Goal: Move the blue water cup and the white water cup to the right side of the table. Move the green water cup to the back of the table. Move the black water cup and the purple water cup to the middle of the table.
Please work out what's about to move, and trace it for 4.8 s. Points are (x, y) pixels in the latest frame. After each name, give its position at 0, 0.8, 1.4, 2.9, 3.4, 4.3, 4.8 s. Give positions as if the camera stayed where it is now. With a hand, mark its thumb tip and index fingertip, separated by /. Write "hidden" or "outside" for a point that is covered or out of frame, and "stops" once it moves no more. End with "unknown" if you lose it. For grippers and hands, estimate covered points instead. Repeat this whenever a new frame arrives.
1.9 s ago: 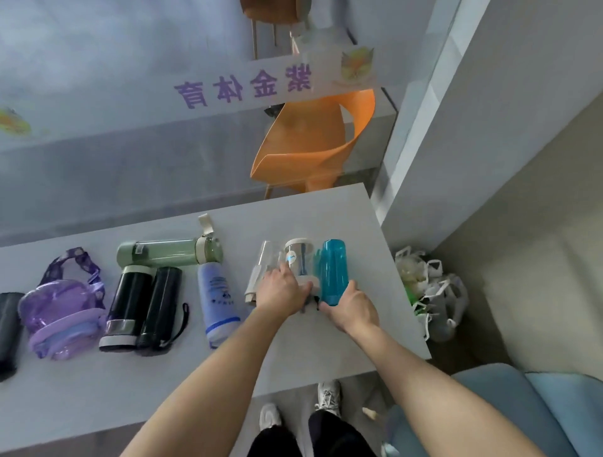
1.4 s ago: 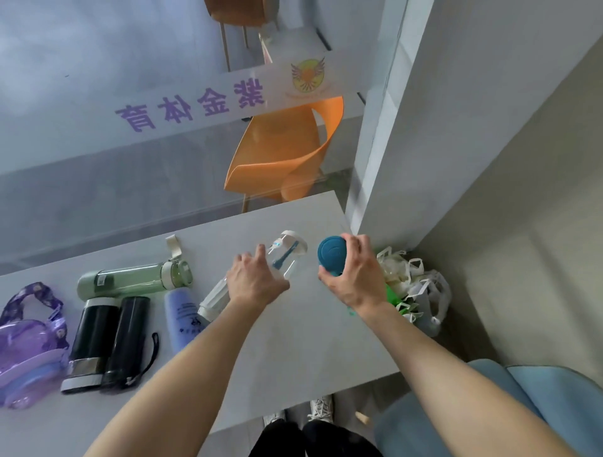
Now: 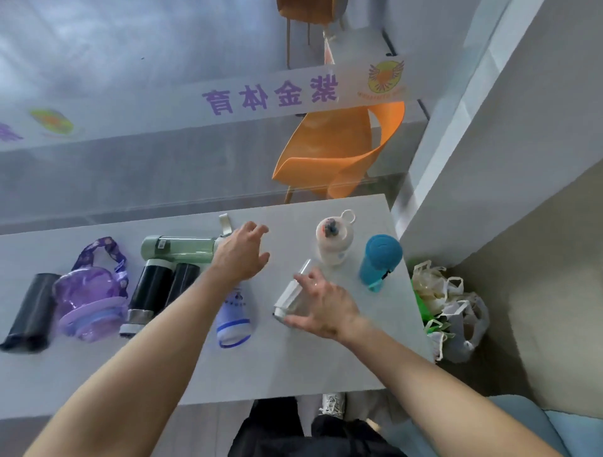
clear bottle with grey lid: (295, 291) (297, 271) (283, 277) stops
pale blue bottle with blue ring: (232, 314) (231, 279) (242, 273) (255, 276) stops
green water bottle: (184, 249) (184, 249) (184, 249) (189, 221) (199, 216) (221, 213) (221, 213)
black thermos with silver band: (148, 296) (148, 296) (148, 296) (158, 295) (162, 297) (148, 263) (138, 256)
black bottle with wrist strap: (182, 283) (182, 283) (182, 283) (182, 283) (182, 283) (182, 283) (188, 301)
left hand: (270, 254)/(265, 229) (228, 300)/(212, 271) (245, 296)/(247, 245) (171, 312)/(157, 259) (170, 320)/(162, 262) (148, 273)/(137, 249) (133, 264)/(151, 222)
right hand: (282, 315)/(296, 275) (298, 265)/(308, 279) (286, 246)/(303, 232) (187, 216)/(202, 192) (187, 216)/(181, 176) (157, 218)/(162, 199) (163, 319)/(201, 281)

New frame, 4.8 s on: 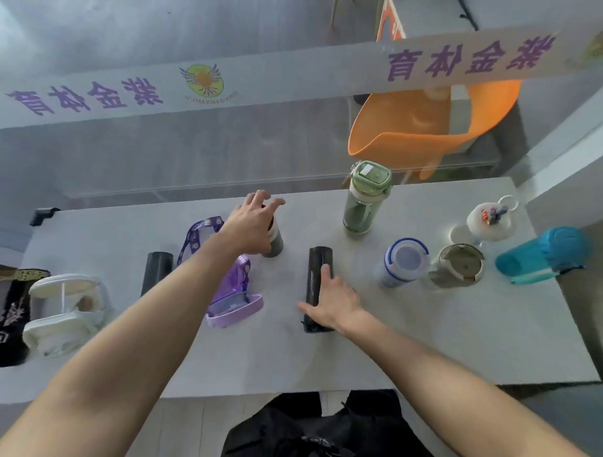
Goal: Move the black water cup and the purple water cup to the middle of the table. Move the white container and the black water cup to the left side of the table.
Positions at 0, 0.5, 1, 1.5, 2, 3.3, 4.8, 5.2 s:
black bottle with wrist strap: (318, 285) (316, 250) (325, 271) (334, 276) stops
purple jug with strap: (226, 283) (226, 283) (213, 275) (212, 278) (204, 286) (207, 292) stops
dark tumbler with wide black lid: (156, 271) (156, 271) (156, 271) (156, 271) (156, 271) (148, 292) (109, 286) (104, 287)
cream and clear jug: (65, 314) (65, 314) (65, 314) (65, 314) (65, 314) (66, 305) (55, 297) (43, 293)
left hand: (267, 246)/(282, 202) (259, 237)/(241, 201) (254, 305)/(234, 300) (226, 302)/(216, 301) (162, 263)/(163, 268) (74, 333)/(77, 335) (38, 317)/(28, 291) (50, 297)/(38, 261)
right hand: (300, 304)/(329, 266) (316, 275)/(348, 243) (313, 278)/(333, 246) (297, 282)/(314, 250) (205, 330)/(215, 278) (125, 338)/(157, 286) (82, 299)/(99, 265) (83, 304)/(102, 260)

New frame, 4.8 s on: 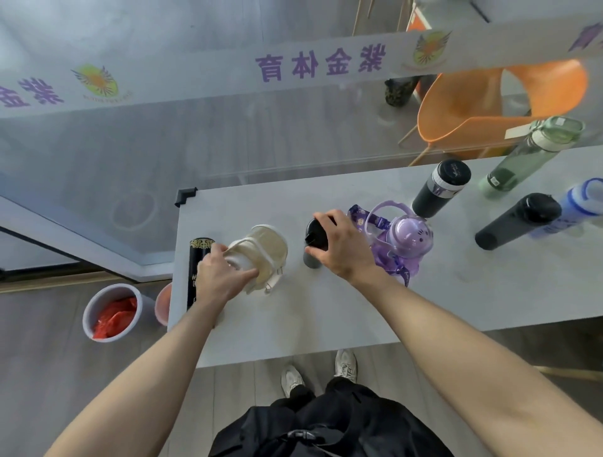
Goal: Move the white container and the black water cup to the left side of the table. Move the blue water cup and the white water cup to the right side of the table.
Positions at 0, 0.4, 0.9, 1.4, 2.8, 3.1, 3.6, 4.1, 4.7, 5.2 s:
left hand: (259, 271)/(229, 253) (268, 252)/(251, 220) (262, 233)/(243, 220) (163, 302)/(158, 297) (129, 303)/(128, 295) (132, 282)/(131, 269) (263, 235)/(258, 211) (477, 209)/(468, 189) outside outside/(600, 160)
right hand: (307, 250)/(318, 218) (305, 255)/(315, 215) (293, 228)/(304, 202) (197, 296)/(209, 279) (168, 274)/(193, 240) (184, 285)/(207, 248) (316, 263)/(331, 237) (538, 258)/(553, 245) outside outside

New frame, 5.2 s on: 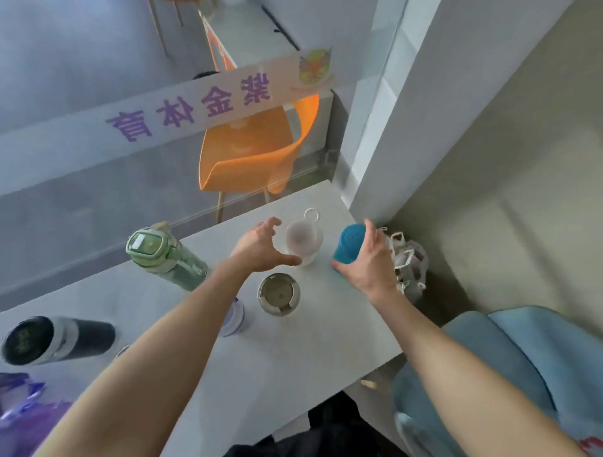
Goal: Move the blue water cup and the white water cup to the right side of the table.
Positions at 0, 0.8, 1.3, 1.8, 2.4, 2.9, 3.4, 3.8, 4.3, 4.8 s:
teal water bottle: (351, 244) (328, 191) stops
clear bottle with white loop lid: (303, 239) (290, 203) stops
clear bottle with grey lid: (279, 294) (279, 294) (279, 294) (279, 294) (258, 289) (252, 278) (253, 255) (251, 225) stops
pale blue bottle with blue ring: (232, 318) (232, 318) (232, 318) (232, 318) (232, 318) (232, 318) (231, 304) (208, 242) (207, 238) (205, 237)
green water bottle: (168, 258) (168, 258) (168, 258) (168, 258) (155, 267) (132, 275) (119, 276) stops
left hand: (303, 262)/(281, 225) (307, 213)/(277, 204) (296, 222)/(260, 204) (207, 251)/(184, 250) (159, 267)/(104, 248) (151, 285)/(82, 243) (236, 330)/(224, 286) (217, 261)/(191, 226) (213, 253)/(184, 207) (130, 291)/(94, 249)
right hand: (330, 265)/(369, 225) (320, 202)/(336, 168) (316, 180)/(349, 140) (255, 294)/(256, 255) (250, 311)/(256, 269) (244, 301)/(241, 257) (251, 277)/(247, 232) (250, 239)/(244, 197) (226, 234)/(229, 188) (139, 309)/(159, 300)

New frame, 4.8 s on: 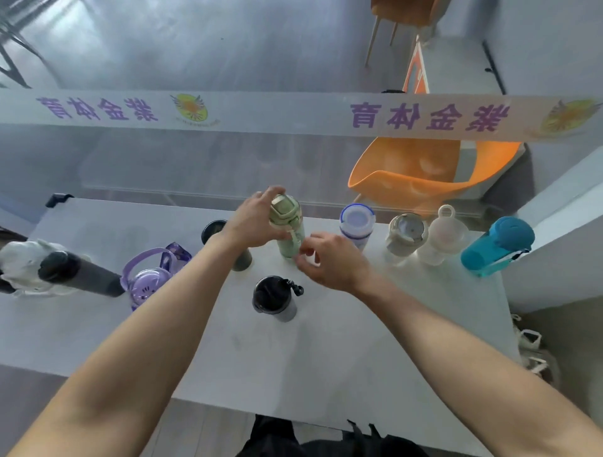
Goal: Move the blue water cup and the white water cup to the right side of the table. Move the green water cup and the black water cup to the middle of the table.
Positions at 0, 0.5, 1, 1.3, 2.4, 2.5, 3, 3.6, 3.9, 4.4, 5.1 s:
green water bottle: (287, 224) (251, 191) (191, 205) (192, 206) (187, 201) stops
black thermos with silver band: (226, 244) (226, 244) (226, 244) (226, 244) (253, 233) (261, 230) (258, 227) (260, 227) (262, 227) (254, 225) (253, 225)
black bottle with wrist strap: (275, 298) (271, 275) (273, 247) (280, 242) (303, 229) (304, 228) (292, 227) stops
left hand: (291, 238)/(284, 195) (256, 198)/(238, 165) (197, 207)/(179, 179) (197, 210)/(173, 175) (254, 245)/(256, 214) (262, 241)/(264, 210) (256, 235)/(264, 204) (259, 236)/(266, 203) (261, 238)/(269, 201) (250, 233)/(248, 199) (148, 249)/(145, 240)
right hand: (295, 255)/(307, 257) (268, 292)/(288, 261) (273, 257)/(296, 225) (280, 254)/(299, 214) (303, 237)/(321, 212) (300, 236)/(320, 211) (286, 235)/(307, 210) (288, 236)/(308, 207) (290, 237)/(314, 204) (274, 207)/(291, 201) (176, 238)/(202, 219)

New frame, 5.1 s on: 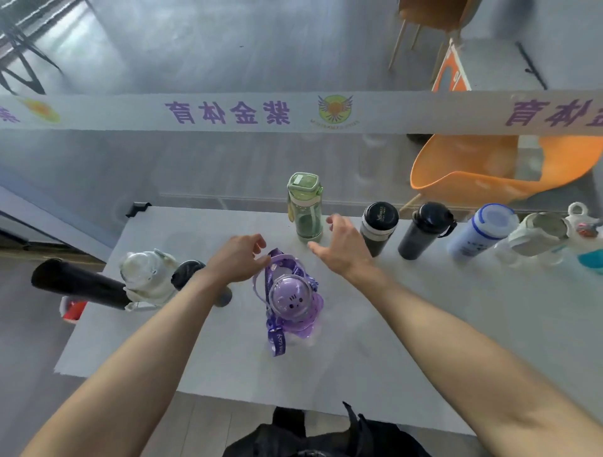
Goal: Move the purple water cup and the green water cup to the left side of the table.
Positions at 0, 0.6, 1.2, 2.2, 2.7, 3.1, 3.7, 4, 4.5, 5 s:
green water bottle: (305, 205) (305, 205) (305, 205) (305, 205) (306, 218) (304, 256) (303, 278) stops
purple jug with strap: (293, 301) (292, 298) (285, 295) (236, 317) stops
dark tumbler with wide black lid: (200, 282) (200, 282) (206, 283) (231, 230) (247, 228) (281, 212) (328, 222) (337, 226) stops
left hand: (275, 256)/(265, 246) (271, 263)/(268, 270) (207, 285)/(205, 264) (234, 239)/(222, 209) (248, 240)/(244, 208) (276, 226)/(279, 194) (321, 232)/(333, 203) (329, 240)/(343, 206) (316, 231)/(314, 195) (332, 232)/(340, 201)
right hand: (309, 243)/(329, 223) (278, 330)/(290, 267) (273, 319)/(279, 266) (291, 248)/(319, 234) (294, 234)/(313, 213) (294, 273)/(311, 246) (300, 305)/(322, 265) (309, 306)/(331, 268) (348, 272)/(347, 252) (359, 274)/(364, 260)

